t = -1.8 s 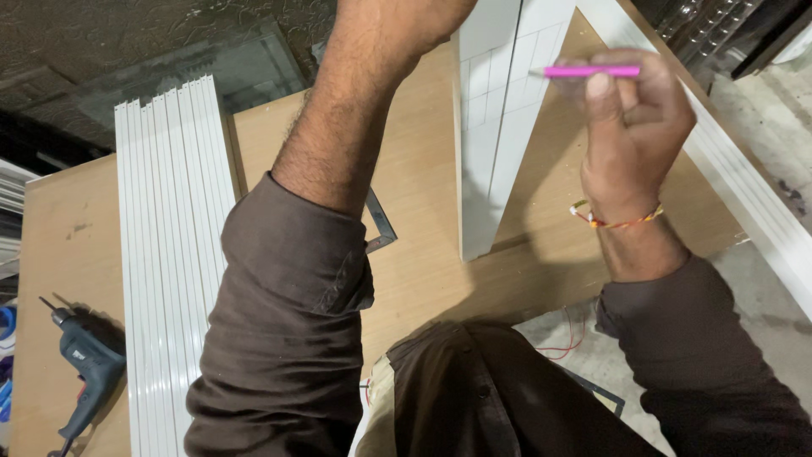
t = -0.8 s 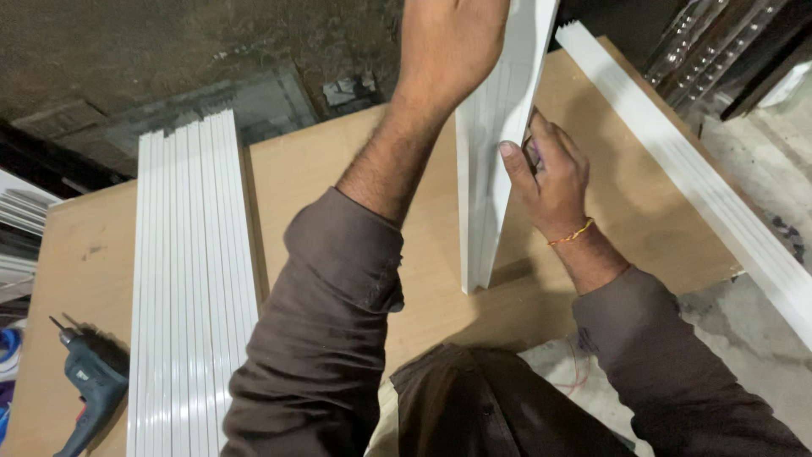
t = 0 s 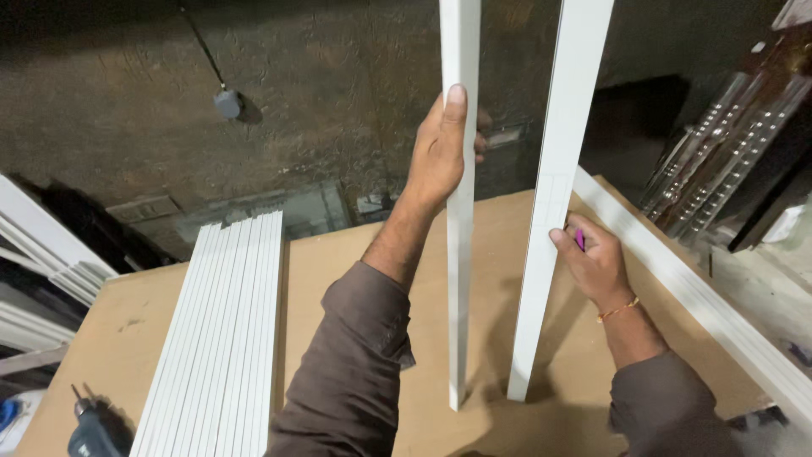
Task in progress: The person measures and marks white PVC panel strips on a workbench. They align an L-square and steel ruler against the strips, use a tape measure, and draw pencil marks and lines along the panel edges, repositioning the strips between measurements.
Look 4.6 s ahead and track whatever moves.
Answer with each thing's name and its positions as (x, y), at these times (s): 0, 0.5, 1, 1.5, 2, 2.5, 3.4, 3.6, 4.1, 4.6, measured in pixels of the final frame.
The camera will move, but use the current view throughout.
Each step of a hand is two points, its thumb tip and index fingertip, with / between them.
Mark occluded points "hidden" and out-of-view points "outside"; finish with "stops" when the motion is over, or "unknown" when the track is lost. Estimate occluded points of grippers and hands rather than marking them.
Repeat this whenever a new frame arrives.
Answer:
pink pencil: (579, 237) (501, 282) hidden hidden hidden hidden hidden hidden hidden hidden
white PVC strip: (461, 159) (443, 209) (269, 387) outside outside (288, 387) (288, 379) (294, 396) (291, 397) (278, 400)
white PVC strip: (556, 171) (469, 214) (315, 372) outside (350, 436) (296, 383) (295, 376) (296, 388) (293, 386) (282, 390)
left hand: (458, 95)/(479, 107) (457, 113)/(432, 102) (266, 375)/(272, 353) outside outside (303, 441)/(279, 444) (290, 441)/(277, 432) outside (306, 444)/outside (296, 446)/outside
right hand: (548, 234)/(548, 217) (463, 287)/(479, 248) (438, 353)/(424, 315) (435, 446)/(419, 441) (383, 450)/(359, 431) outside/(464, 433) outside/(495, 448) outside/(491, 446) outside/(500, 453) outside/(512, 451)

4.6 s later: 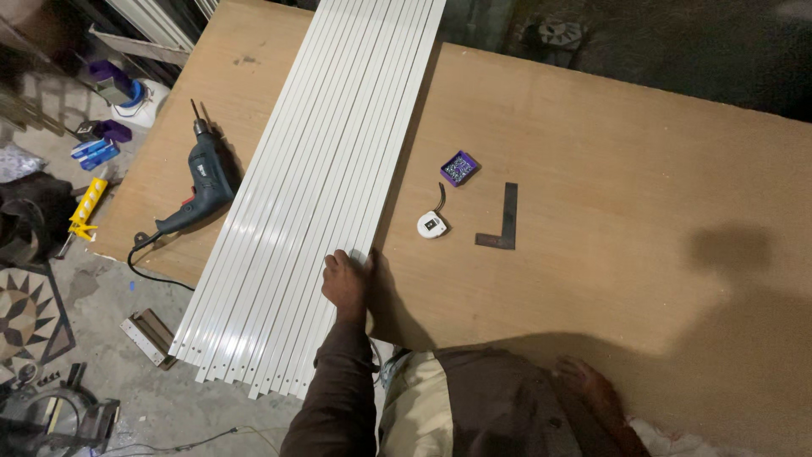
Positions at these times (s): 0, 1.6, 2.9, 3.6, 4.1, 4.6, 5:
pair of white PVC strips: hidden (810, 360) (676, 408) (683, 399) (555, 316) (477, 313) (482, 315)
right hand: (547, 365)/(553, 352) outside outside outside outside (758, 420)/(736, 407) (737, 397)/(733, 393)

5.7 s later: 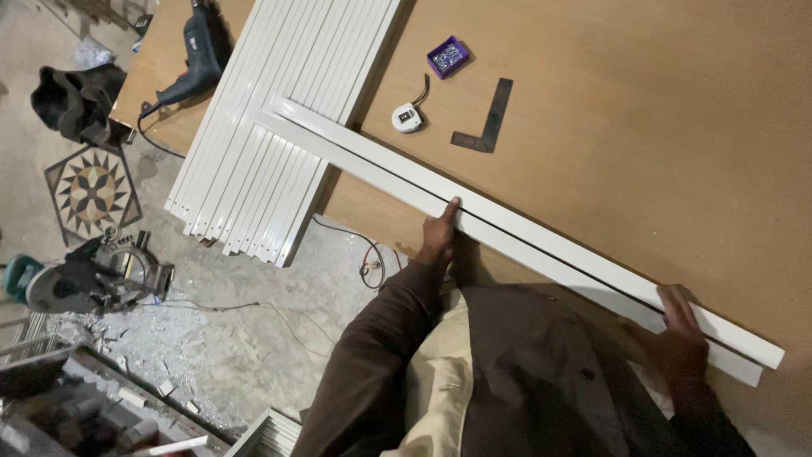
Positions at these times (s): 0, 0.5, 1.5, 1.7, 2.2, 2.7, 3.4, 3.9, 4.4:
pink pencil: hidden hidden (459, 203) (454, 202) (456, 201) (458, 201) (475, 232) (487, 253) (620, 350)
pair of white PVC strips: (507, 234) (503, 227) (418, 184) (417, 181) (421, 184) (425, 185) (483, 215) (508, 229) (508, 229)
white tape measure: (406, 118) (406, 118) (406, 118) (406, 118) (406, 118) (406, 118) (414, 119) (426, 186) (339, 163)
left hand: (458, 191)/(459, 191) (454, 190)/(457, 210) (283, 105)/(259, 96) (286, 110)/(264, 101) (289, 113)/(270, 105) (288, 112)/(266, 106) (397, 122)/(414, 95) (428, 188)/(443, 159) (338, 173)/(354, 163)
right hand: (613, 311)/(663, 276) (586, 298)/(618, 248) (423, 217)/(461, 171) (416, 214)/(459, 171) (426, 218)/(456, 169) (429, 217)/(455, 168) (452, 228)/(474, 179) (464, 239)/(466, 239) (600, 335)/(604, 330)

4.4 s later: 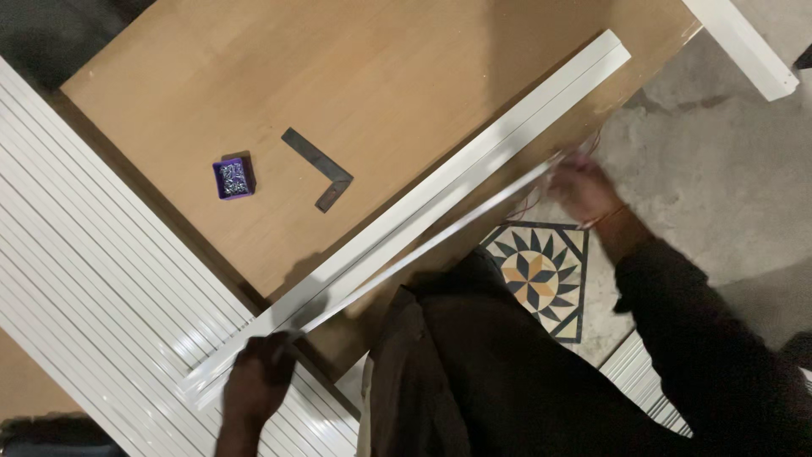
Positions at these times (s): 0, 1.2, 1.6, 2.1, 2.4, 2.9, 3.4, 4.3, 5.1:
pink pencil: (577, 160) (508, 139) (505, 139) (474, 178) (432, 192) (422, 197) (421, 197) (425, 186) (425, 186)
white tape measure: (279, 349) (302, 296) stops
left hand: (293, 357)/(289, 333) (310, 287)/(305, 286) stops
right hand: (557, 169)/(554, 164) (477, 132)/(495, 135) (481, 137)/(487, 138) (465, 160)/(459, 173) (428, 199)/(424, 196) (415, 201)/(412, 200) (413, 203)/(411, 201) (416, 187)/(412, 189) (417, 186)/(412, 187)

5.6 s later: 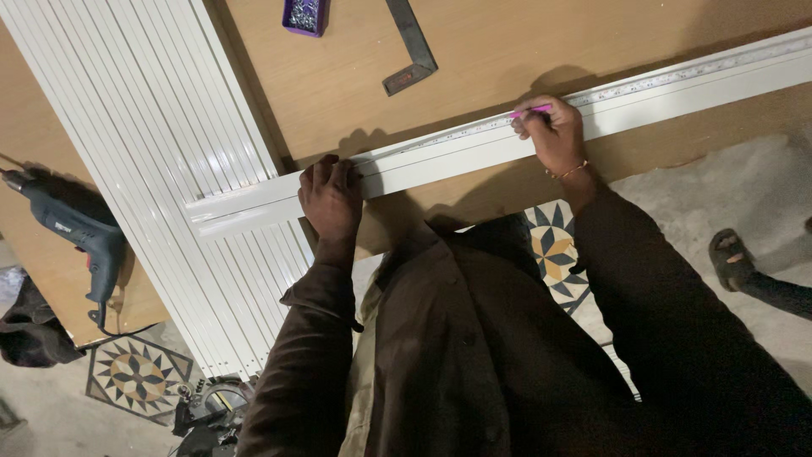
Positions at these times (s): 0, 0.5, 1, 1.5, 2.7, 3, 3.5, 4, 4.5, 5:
pink pencil: (532, 110) (541, 116) (543, 116) (541, 116) (493, 131) (493, 132) (495, 130) (545, 171) (563, 191) (566, 181)
white tape measure: (341, 171) (343, 172) (343, 172) (344, 172) (342, 172) (342, 172) (343, 173) (359, 188) (409, 233) (335, 103)
left hand: (353, 172)/(349, 164) (353, 172)/(349, 164) (354, 173)/(349, 165) (354, 174)/(350, 164) (356, 172)/(348, 164) (355, 172)/(349, 165) (357, 174)/(350, 165) (370, 191)/(369, 187) (425, 245)/(414, 218) (357, 100)/(349, 79)
right hand: (525, 106)/(519, 105) (534, 116)/(527, 115) (534, 115)/(529, 115) (532, 114)/(528, 114) (482, 132)/(478, 129) (483, 132)/(480, 129) (482, 133)/(480, 129) (532, 165)/(519, 167) (557, 196)/(539, 172) (545, 190)/(546, 168)

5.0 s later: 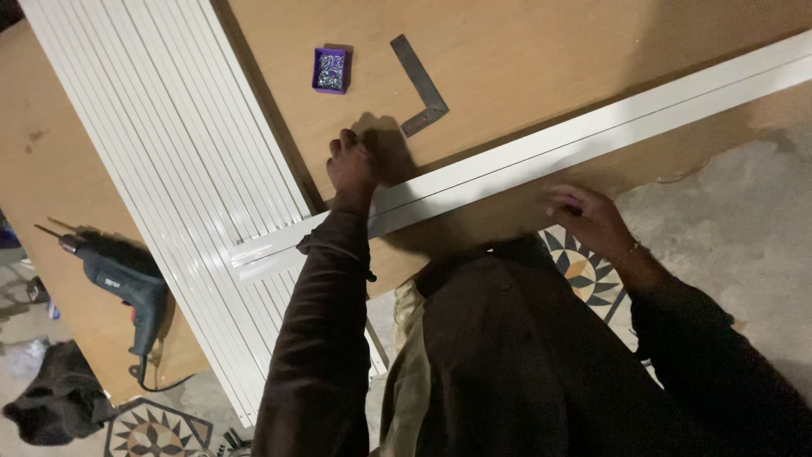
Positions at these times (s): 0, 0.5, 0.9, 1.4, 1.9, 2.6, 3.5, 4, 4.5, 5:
pink pencil: (568, 202) (576, 125) (549, 125) (548, 124) (612, 119) hidden hidden (516, 150) (522, 145) (500, 158)
pair of white PVC strips: (533, 154) (600, 128) (564, 131) (571, 131) (624, 105) (704, 72) (594, 125) (552, 135) (517, 144) (502, 149)
metal L-square: (425, 89) (432, 84) (473, 191) (476, 168) (488, 167) (482, 169) (477, 167) stops
left hand: (373, 147)/(366, 130) (434, 111)/(432, 92) (461, 238)/(462, 219) (449, 202)/(473, 179) (465, 224)/(478, 185) (455, 230)/(467, 192) (453, 221)/(464, 191) (457, 211)/(470, 187) (472, 222)/(475, 187) (472, 216)/(476, 187)
right hand: (550, 211)/(548, 192) (566, 180)/(564, 126) (563, 176)/(544, 128) (561, 172)/(545, 127) (600, 157)/(609, 115) (768, 52)/outside unknown

